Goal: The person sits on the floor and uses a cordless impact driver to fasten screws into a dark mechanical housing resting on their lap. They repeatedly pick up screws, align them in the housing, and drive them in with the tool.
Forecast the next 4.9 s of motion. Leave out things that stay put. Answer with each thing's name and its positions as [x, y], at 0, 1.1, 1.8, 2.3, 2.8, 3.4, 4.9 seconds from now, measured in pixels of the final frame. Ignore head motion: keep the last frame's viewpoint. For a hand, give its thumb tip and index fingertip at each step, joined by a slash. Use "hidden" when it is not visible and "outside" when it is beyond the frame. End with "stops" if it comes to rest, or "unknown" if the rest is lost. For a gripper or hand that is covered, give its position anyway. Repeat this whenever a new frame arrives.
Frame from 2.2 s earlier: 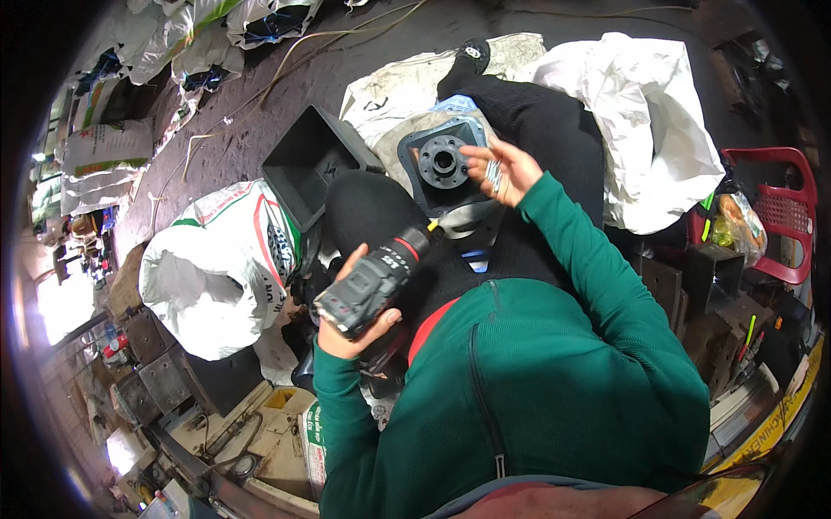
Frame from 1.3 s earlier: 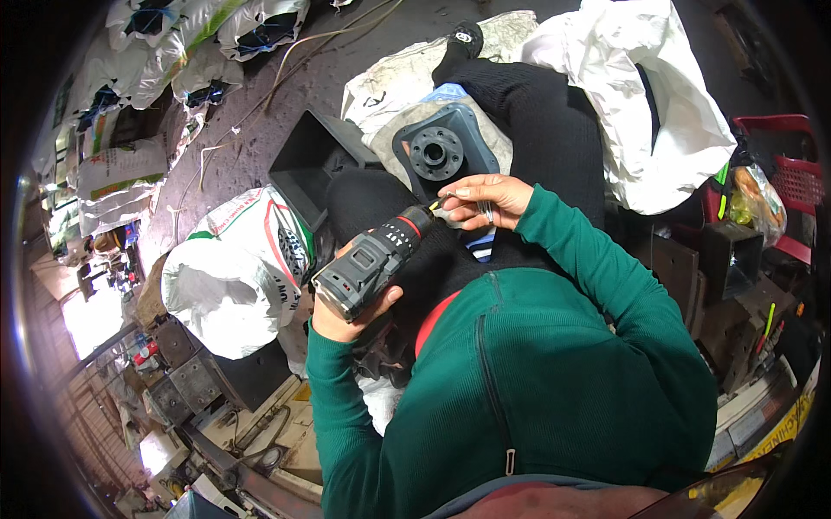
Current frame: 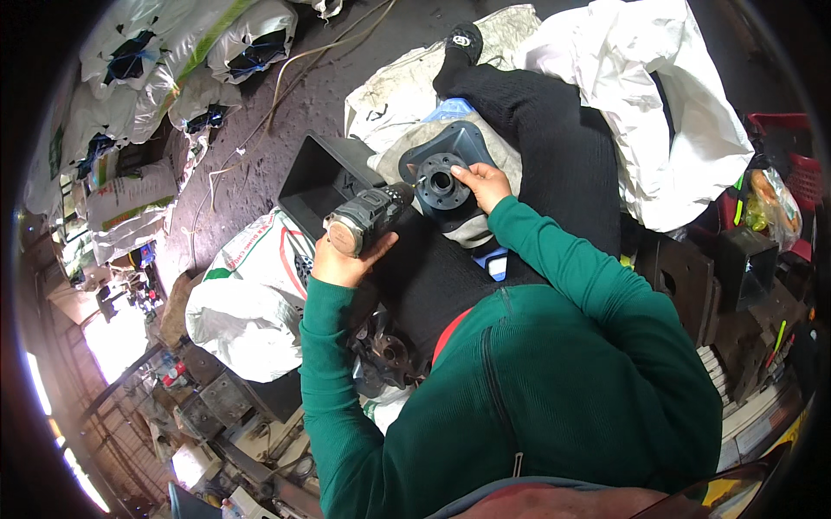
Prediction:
grey cordless drill driver: [365, 218] [362, 198] [373, 197] [389, 277] [403, 282] [383, 297] [387, 233]
handful of silver screws: hidden hidden hidden [493, 204] [478, 232] [488, 244] hidden
left hand: [389, 245]/[371, 219] [381, 223]/[370, 195] [397, 222]/[379, 197] [410, 302]/[394, 261] [422, 306]/[411, 271] [405, 324]/[398, 297] [392, 258]/[387, 228]
right hand: [452, 169]/[457, 177] [448, 174]/[458, 183] [453, 177]/[465, 187] [493, 176]/[471, 176] [475, 191]/[446, 213] [463, 228]/[455, 229] [465, 177]/[465, 183]

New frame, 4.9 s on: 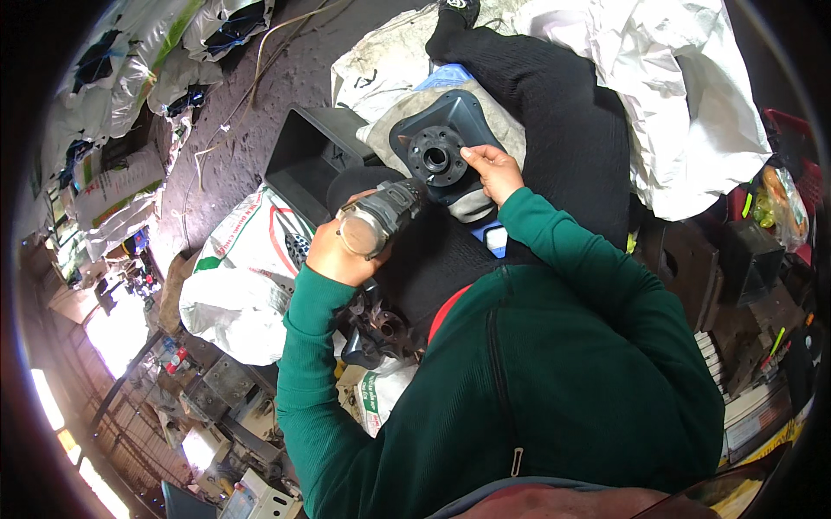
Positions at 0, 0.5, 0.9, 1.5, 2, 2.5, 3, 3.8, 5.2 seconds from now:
grey cordless drill driver: [379, 217] [389, 218] [379, 229] [420, 278] [394, 281] [409, 275] [391, 220] [413, 209] [413, 261]
handful of silver screws: hidden hidden hidden [492, 186] [493, 211] [486, 207] hidden hidden [493, 207]
left hand: [385, 244]/[380, 211] [386, 244]/[385, 203] [397, 255]/[392, 224] [439, 302]/[426, 258] [419, 304]/[409, 273] [418, 290]/[414, 254] [405, 246]/[397, 210] [413, 230]/[417, 189] [429, 292]/[424, 264]
right hand: [463, 150]/[463, 156] [458, 150]/[458, 159] [455, 148]/[458, 152] [497, 157]/[470, 158] [478, 185]/[463, 183] [467, 181]/[461, 185] [457, 174]/[458, 173] [444, 183]/[448, 187] [496, 161]/[460, 194]

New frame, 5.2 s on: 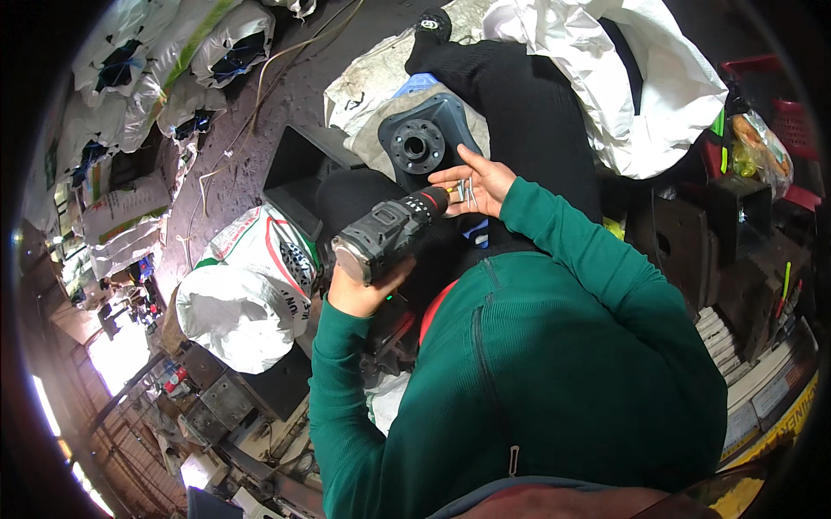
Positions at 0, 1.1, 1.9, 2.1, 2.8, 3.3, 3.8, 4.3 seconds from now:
grey cordless drill driver: [386, 234] [365, 242] [359, 242] [343, 202] [367, 172] [369, 170] [437, 253] [418, 277]
black square horn housing with round flange: [426, 141] [426, 141] [426, 141] [426, 141] [428, 136] [426, 138] [429, 144] [294, 250]
left hand: [402, 264]/[396, 236] [384, 265]/[375, 239] [372, 251]/[369, 213] [361, 218]/[358, 188] [369, 181]/[367, 137] [379, 181]/[377, 145] [423, 280]/[409, 230] [330, 284]/[315, 273]
right hand: [462, 147]/[433, 181] [444, 174]/[436, 179] [440, 170]/[430, 176] [449, 148]/[444, 155] [426, 158]/[433, 164] [427, 156]/[435, 163] [445, 133]/[451, 137] [321, 265]/[322, 253]

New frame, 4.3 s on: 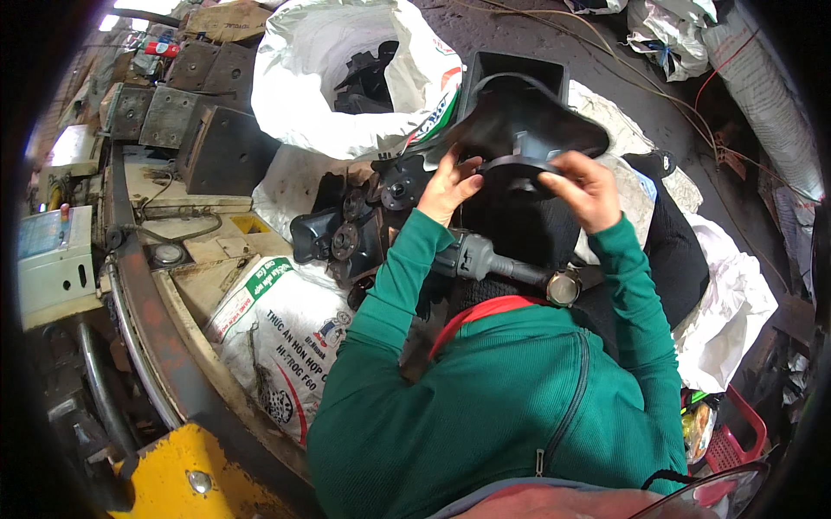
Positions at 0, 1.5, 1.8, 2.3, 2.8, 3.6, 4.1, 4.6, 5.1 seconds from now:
grey cordless drill driver: [491, 266] [491, 266] [491, 266] [491, 266] [491, 266] [520, 221] [553, 229] [539, 220] [530, 222]
black square horn housing: hidden hidden [545, 92] [586, 200] [611, 211] stops
black round flange with holes: hidden hidden hidden [707, 307] [639, 218] [622, 210] stops
handful of silver screws: hidden hidden hidden hidden hidden [634, 255] [621, 264] [615, 278] hidden
left hand: [476, 180]/[457, 151] [374, 96]/[365, 84] [570, 152]/[568, 163] [576, 158]/[562, 139] [521, 251]/[530, 234] [551, 271]/[568, 231] [578, 276]/[607, 244] [574, 274]/[600, 232] [573, 279]/[592, 232]
right hand: [545, 181]/[549, 175] [696, 327]/[692, 330] [676, 299]/[672, 304] [687, 301]/[686, 302] [657, 226]/[650, 229] [653, 243]/[637, 224] [648, 243]/[617, 232] [621, 251]/[610, 240] [611, 264]/[599, 262]

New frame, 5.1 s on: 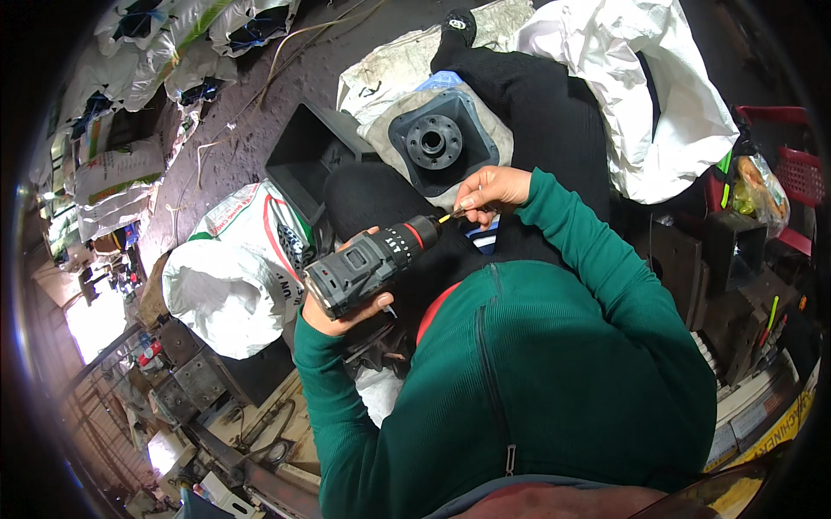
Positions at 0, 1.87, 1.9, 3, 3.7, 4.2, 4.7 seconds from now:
grey cordless drill driver: [364, 269] [342, 159] [343, 158] [365, 144] [393, 234] [392, 236] [387, 234]
black round flange with holes: [434, 141] [418, 147] [417, 147] [431, 147] [432, 138] stops
left hand: [392, 301]/[375, 245] [362, 188]/[349, 170] [363, 186]/[350, 167] [379, 173]/[366, 149] [416, 262]/[405, 221] [413, 263]/[399, 219] [401, 252]/[396, 216]
right hand: [462, 203]/[456, 211] [429, 141]/[437, 150] [430, 141]/[436, 150] [445, 145]/[458, 151] [471, 160]/[453, 143] [463, 161]/[454, 150] [469, 164]/[457, 157]

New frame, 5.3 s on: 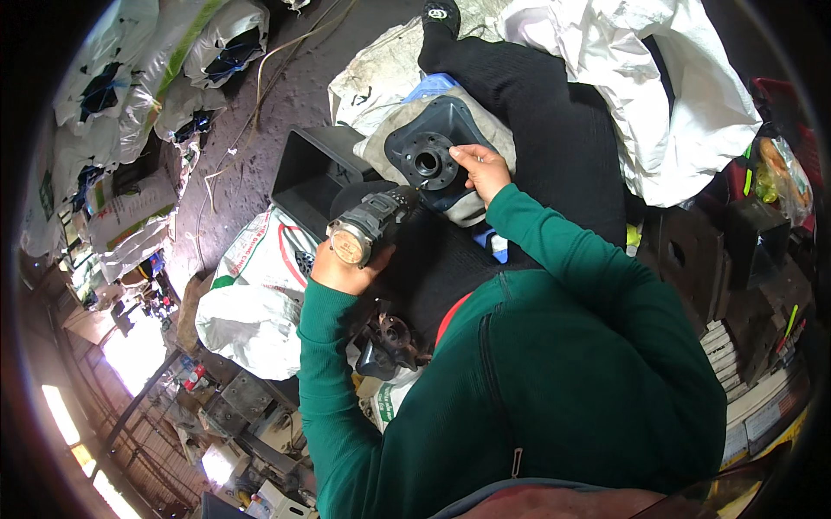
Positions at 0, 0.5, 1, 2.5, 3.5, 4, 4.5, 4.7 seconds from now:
grey cordless drill driver: [369, 224] [383, 225] [365, 244] [412, 258] [405, 208] [374, 222] [419, 277] [419, 274]
left hand: [387, 252]/[375, 223] [391, 251]/[381, 205] [391, 265]/[380, 235] [423, 270]/[412, 231] [409, 240]/[402, 193] [400, 250]/[393, 220] [439, 302]/[424, 267] [437, 297]/[427, 264]
right hand: [453, 149]/[453, 153] [449, 155]/[449, 163] [448, 149]/[452, 152] [471, 175]/[457, 180] [438, 184]/[447, 193] [442, 176]/[447, 181] [474, 187]/[455, 176] [473, 188]/[456, 179]

